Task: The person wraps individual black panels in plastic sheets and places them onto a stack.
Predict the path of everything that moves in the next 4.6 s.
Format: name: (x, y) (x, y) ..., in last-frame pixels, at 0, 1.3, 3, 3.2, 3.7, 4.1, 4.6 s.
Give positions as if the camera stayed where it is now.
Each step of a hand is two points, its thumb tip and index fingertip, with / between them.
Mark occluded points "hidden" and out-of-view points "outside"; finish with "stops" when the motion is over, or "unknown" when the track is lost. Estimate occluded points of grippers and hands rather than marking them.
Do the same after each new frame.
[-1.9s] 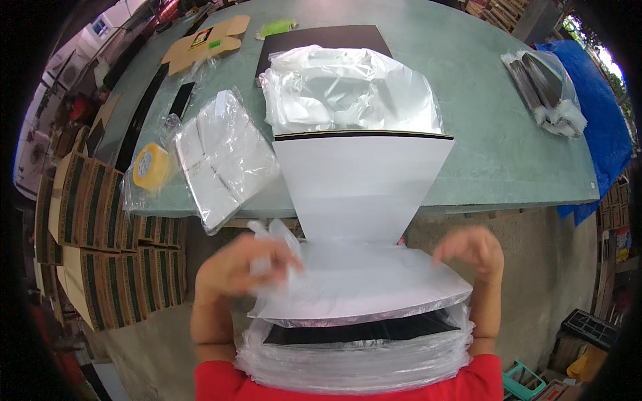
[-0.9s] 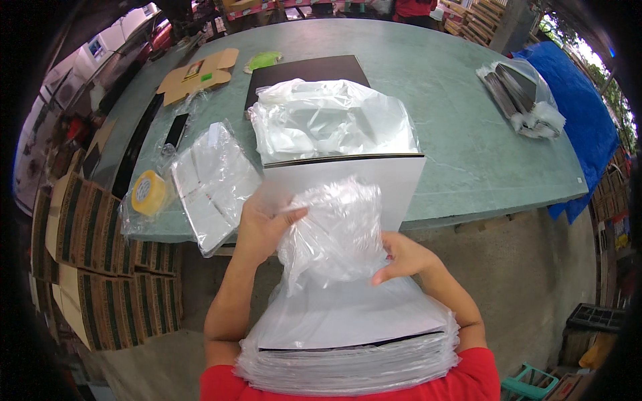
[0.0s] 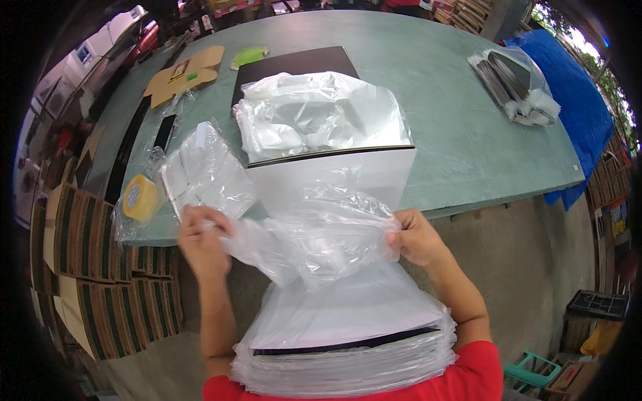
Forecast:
black panel with white back: (336, 182) (336, 182) (328, 226) (336, 254) (353, 313) (363, 322) (348, 307)
clear plastic bag: (326, 239) (316, 279) (328, 202) (336, 254) (352, 306) (361, 313) (347, 307)
clear plastic bag: (256, 251) hidden (246, 260) (240, 291) (249, 273) (257, 271) (262, 281)
left hand: (212, 227)/(211, 218) (308, 246)/(311, 251) (234, 226)/(245, 207) (252, 259)/(265, 250) (276, 306)/(276, 312) (283, 310)/(284, 309) (283, 259)/(278, 252)
right hand: (383, 237)/(378, 236) (379, 306)/(373, 295) (430, 199)/(424, 176) (419, 238)/(413, 235) (396, 255)/(390, 251) (398, 255)/(392, 250) (398, 243)/(396, 246)

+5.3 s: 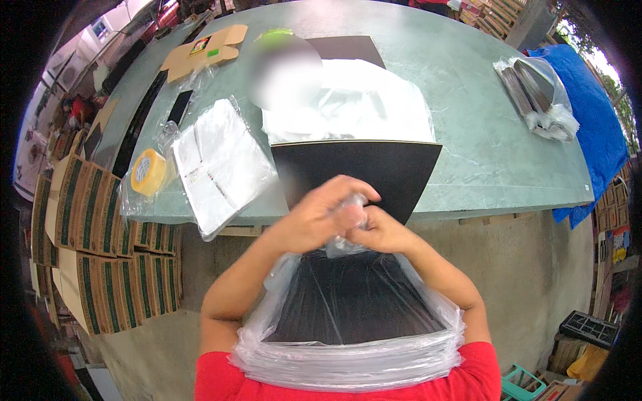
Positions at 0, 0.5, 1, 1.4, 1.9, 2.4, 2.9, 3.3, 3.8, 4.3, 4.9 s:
black panel with white back: (366, 172) (366, 172) (366, 172) (366, 172) (366, 172) (366, 172) (366, 172) (366, 172) (366, 172) (352, 224) (352, 241)
clear plastic bag: (346, 229) (341, 244) (331, 231) (331, 219) (317, 196) (373, 220) (365, 270) (382, 251) (287, 210) (360, 199) (364, 212)
clear plastic bag: (281, 273) (279, 264) (274, 241) (218, 242) (272, 245) (354, 264) (327, 252) (269, 244) (254, 258) (275, 247) (263, 259)
left hand: (360, 215)/(369, 199) (324, 232)/(317, 216) (351, 247)/(340, 252) (163, 204)/(167, 211) (243, 184)/(236, 181) (351, 222)/(354, 218) (315, 293)/(320, 295) (309, 317)/(307, 311) (197, 187)/(189, 173) (254, 203)/(271, 178) (252, 221)/(269, 198)
right hand: (342, 238)/(337, 237) (375, 254)/(357, 231) (381, 221)/(374, 230) (421, 237)/(415, 235) (401, 238)/(401, 244) (420, 191)/(402, 201) (394, 261)/(402, 248) (427, 212)/(421, 199) (399, 219)/(382, 197) (457, 205)/(452, 175) (465, 218)/(469, 201)

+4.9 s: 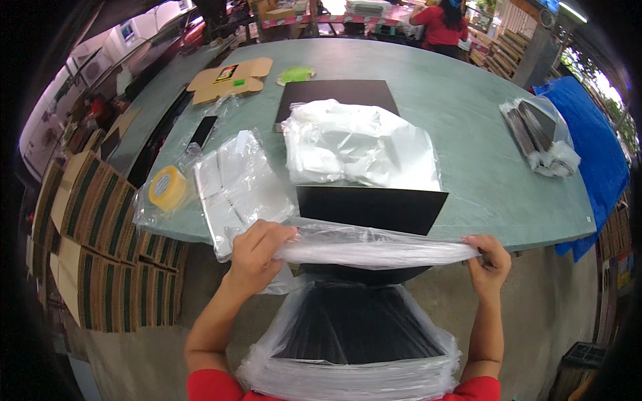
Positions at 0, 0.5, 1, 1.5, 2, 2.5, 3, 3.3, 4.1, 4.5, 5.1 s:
black panel with white back: (366, 269) (363, 272) (363, 293) (351, 321) (357, 327) stops
clear plastic bag: (376, 247) (367, 254) (359, 294) (347, 322) (357, 330) stops
clear plastic bag: (283, 281) (276, 286) (268, 308) (266, 311) (320, 291) (350, 267) (371, 255) (360, 256) (367, 259) (359, 257) (394, 263)
left hand: (275, 247)/(294, 227) (272, 253)/(294, 228) (301, 283)/(310, 277) (324, 294)/(334, 281) (377, 261)/(374, 252) (319, 218)/(318, 231) (352, 261)/(349, 265) (332, 255)/(328, 261) (257, 215)/(257, 222) (313, 238)/(306, 246) (365, 254)/(365, 261)
right hand: (465, 255)/(469, 239) (462, 258)/(462, 253) (408, 286)/(403, 285) (464, 291)/(439, 295) (353, 286)/(352, 279) (394, 279)/(389, 262) (416, 222)/(410, 222) (394, 255)/(390, 250) (422, 233)/(417, 242) (415, 239)/(403, 251) (421, 258)/(400, 255)

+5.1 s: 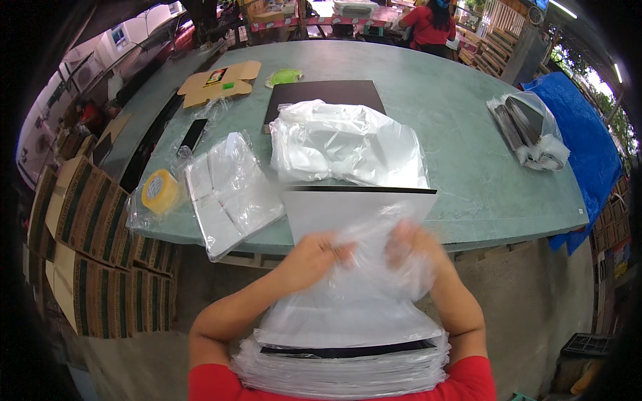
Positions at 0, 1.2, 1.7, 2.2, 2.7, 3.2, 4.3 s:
black panel with white back: (356, 219) (356, 219) (348, 235) (356, 265) (348, 324) (341, 328) (336, 317)
clear plastic bag: (379, 256) (353, 257) (342, 215) (356, 263) (348, 325) (341, 329) (335, 319)
left hand: (350, 247)/(350, 255) (287, 282)/(287, 277) (254, 210)/(257, 186) (265, 267)/(278, 241) (291, 275)/(292, 277) (302, 273)/(301, 266) (319, 291)/(318, 286)
right hand: (405, 250)/(385, 248) (409, 278)/(409, 261) (441, 232)/(430, 204) (445, 265)/(440, 257) (410, 266)/(407, 269) (367, 296)/(360, 292) (399, 177)/(399, 174)

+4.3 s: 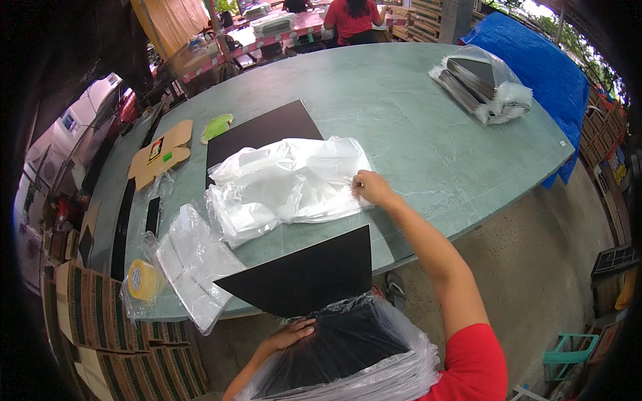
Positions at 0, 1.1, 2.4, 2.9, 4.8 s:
clear plastic bag: (296, 185) (292, 184) (288, 297) (266, 304) (283, 326)
bunch of clear plastic bags: (286, 190) (283, 191) (289, 312) (267, 316) (264, 336)
left hand: (312, 330)/(313, 321) (312, 327)/(313, 319) (255, 311)/(265, 306) (235, 319)/(230, 312) (236, 315)/(238, 319)
right hand: (354, 191)/(354, 188) (348, 195)/(349, 187) (340, 283)/(311, 283) (311, 301)/(315, 303) (316, 304)/(319, 310)

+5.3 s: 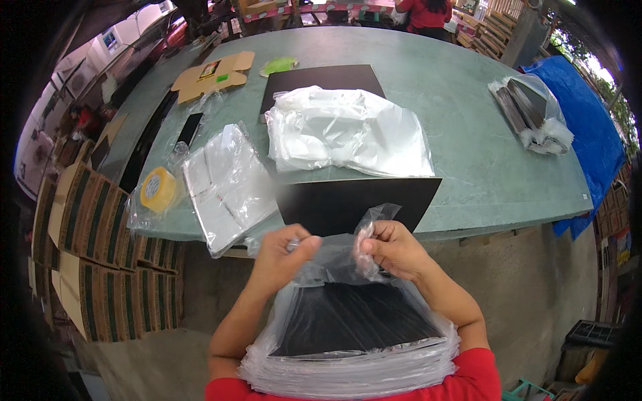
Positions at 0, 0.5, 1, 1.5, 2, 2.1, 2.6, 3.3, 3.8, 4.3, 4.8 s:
black panel with white back: (353, 209) (353, 209) (353, 209) (353, 209) (353, 209) (353, 209) (353, 209) (353, 209) (353, 209) (342, 218) (344, 236)
clear plastic bag: (336, 256) (320, 263) (330, 259) (344, 252) (349, 251) (334, 235) (361, 237) (372, 260) (343, 262) (347, 216) (349, 233)
bunch of clear plastic bags: (306, 263) (270, 263) (257, 261) (254, 260) (260, 260) (259, 272) (236, 293) (225, 287) (237, 240) (278, 274) (273, 268)
left hand: (316, 242)/(312, 252) (246, 233)/(245, 240) (216, 223)/(216, 229) (320, 246)/(317, 251) (317, 252)/(314, 254) (223, 224)/(223, 226) (349, 267)/(346, 258) (313, 304)/(312, 295) (285, 279)/(281, 274) (259, 216)/(271, 179) (253, 241)/(263, 212)
right hand: (366, 238)/(359, 245) (380, 241)/(376, 251) (394, 233)/(389, 240) (376, 240)/(374, 252) (398, 218)/(393, 250) (423, 226)/(420, 250) (390, 215)/(386, 212) (419, 276)/(420, 267) (418, 288)/(412, 282) (446, 212)/(433, 174) (459, 230)/(446, 209)

